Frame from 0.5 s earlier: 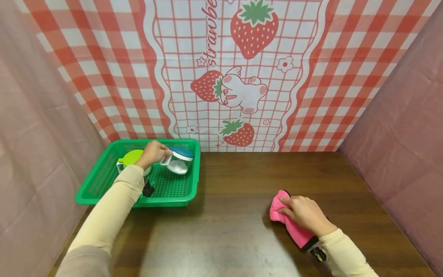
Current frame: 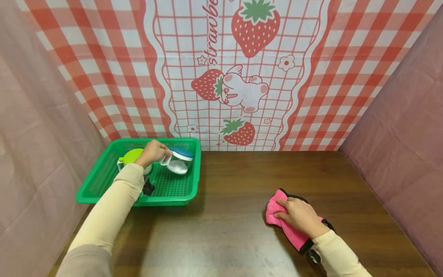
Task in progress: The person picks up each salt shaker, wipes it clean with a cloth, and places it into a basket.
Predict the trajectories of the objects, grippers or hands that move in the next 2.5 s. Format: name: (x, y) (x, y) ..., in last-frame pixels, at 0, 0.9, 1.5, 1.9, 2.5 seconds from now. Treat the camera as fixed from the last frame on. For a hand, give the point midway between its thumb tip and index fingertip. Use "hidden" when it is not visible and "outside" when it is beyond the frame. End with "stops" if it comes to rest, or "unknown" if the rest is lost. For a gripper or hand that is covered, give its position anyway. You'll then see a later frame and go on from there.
right hand: (279, 208) (284, 207) (287, 208) (289, 210) unknown

